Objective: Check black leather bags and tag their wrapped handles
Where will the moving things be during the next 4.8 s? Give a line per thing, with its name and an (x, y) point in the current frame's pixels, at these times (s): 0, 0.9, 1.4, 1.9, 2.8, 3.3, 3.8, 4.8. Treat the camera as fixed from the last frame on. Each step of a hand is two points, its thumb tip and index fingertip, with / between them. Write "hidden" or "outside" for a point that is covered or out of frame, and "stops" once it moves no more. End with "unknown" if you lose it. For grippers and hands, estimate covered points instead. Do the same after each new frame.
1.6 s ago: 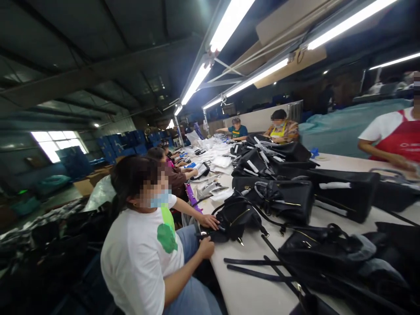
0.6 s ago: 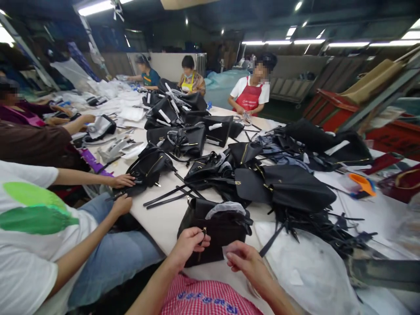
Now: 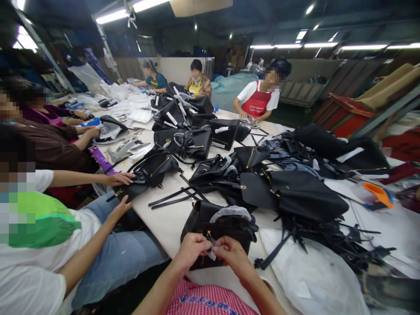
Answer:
black leather backpack with gold buckle and wrapped handle: (218, 233) (218, 234) (217, 209) (217, 226) (222, 234) stops
right hand: (214, 250)/(216, 249) (210, 243)/(214, 242) (218, 188)/(219, 180) (213, 218)/(212, 217) (212, 245)/(209, 249) (206, 245)/(207, 252) (207, 243)/(208, 250) (209, 238)/(209, 251)

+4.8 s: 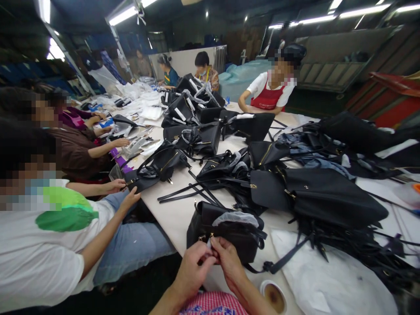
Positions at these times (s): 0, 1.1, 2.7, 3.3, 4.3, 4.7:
small clear plastic sleeve: (210, 245) (213, 244) (211, 235) stops
left hand: (209, 251)/(212, 257) (219, 242)/(212, 240) (215, 231)/(214, 235) (212, 235)/(214, 238) (207, 238)/(211, 230) (208, 239)/(213, 236)
right hand: (211, 237)/(212, 249) (234, 249)/(231, 250) unknown

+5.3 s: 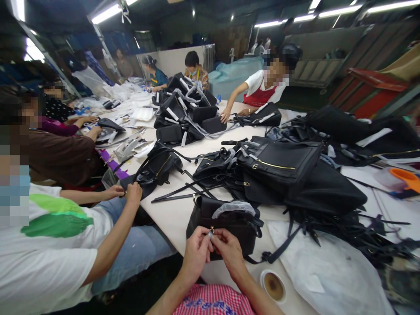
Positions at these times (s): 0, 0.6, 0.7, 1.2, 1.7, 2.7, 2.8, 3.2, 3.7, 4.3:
black leather backpack with gold buckle and wrapped handle: (223, 227) (223, 228) (223, 227) (224, 226) (223, 224) (222, 225) (223, 225) (220, 230) (221, 241) (209, 213)
left hand: (210, 235)/(211, 236) (210, 236)/(205, 233) (211, 236)/(204, 233) (212, 234)/(205, 231) (209, 236)/(213, 234) (211, 239)/(211, 230) (212, 241)/(213, 231) (191, 225)/(187, 213) (207, 245)/(214, 234) (205, 226)/(206, 221)
right hand: (209, 234)/(211, 236) (212, 234)/(216, 235) (212, 233)/(216, 235) (213, 232)/(217, 234) (215, 228)/(214, 234) (212, 230)/(210, 234) (210, 230)/(211, 235) (223, 233)/(224, 231) (217, 204)/(220, 202) (228, 191)/(226, 190)

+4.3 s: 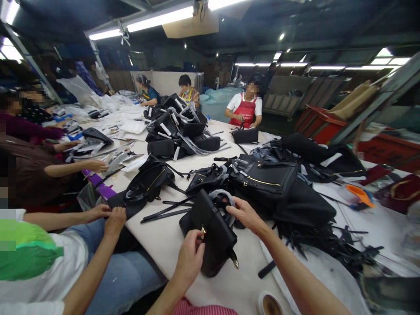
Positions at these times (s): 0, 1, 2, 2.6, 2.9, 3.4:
black leather backpack with gold buckle and wrapped handle: (210, 232) (234, 232) (233, 240) (236, 242) (234, 237) (232, 239)
left hand: (205, 247)/(207, 241) (232, 240)/(227, 241) (243, 265)/(242, 260) (241, 274)/(241, 283) (224, 266)/(219, 270) (222, 253)/(227, 262)
right hand: (228, 208)/(225, 207) (240, 210)/(239, 208) (247, 218)/(246, 210) (252, 251)/(241, 252) (244, 245)/(233, 250) (239, 250)/(228, 258)

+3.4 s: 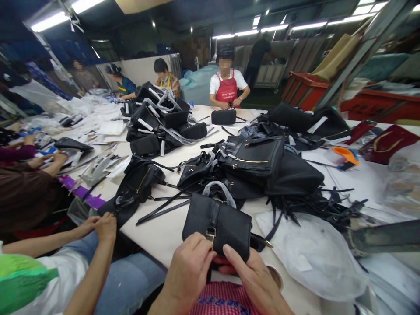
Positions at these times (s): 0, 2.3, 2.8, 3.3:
left hand: (208, 249)/(215, 256) (194, 229)/(191, 214) unknown
right hand: (224, 243)/(216, 251) (228, 233)/(225, 223) unknown

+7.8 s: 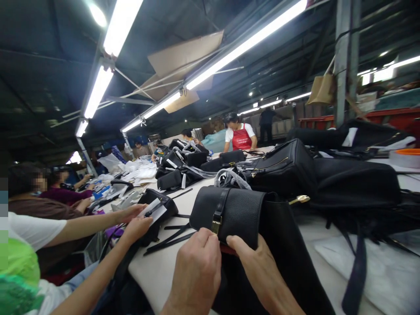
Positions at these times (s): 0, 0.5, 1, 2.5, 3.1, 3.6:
black leather backpack with gold buckle and wrapped handle: (249, 245) (255, 251) (254, 252) (255, 255) (257, 256) (257, 252)
left hand: (212, 243)/(221, 251) (211, 242)/(219, 252) (218, 238)/(205, 236) (222, 245)/(219, 248) (231, 242)/(218, 248) (228, 244)/(215, 244)
right hand: (230, 234)/(227, 235) (227, 239)/(222, 238) (231, 237)/(226, 233) (238, 247)/(234, 244) (240, 244)/(235, 236) (240, 244)/(238, 243)

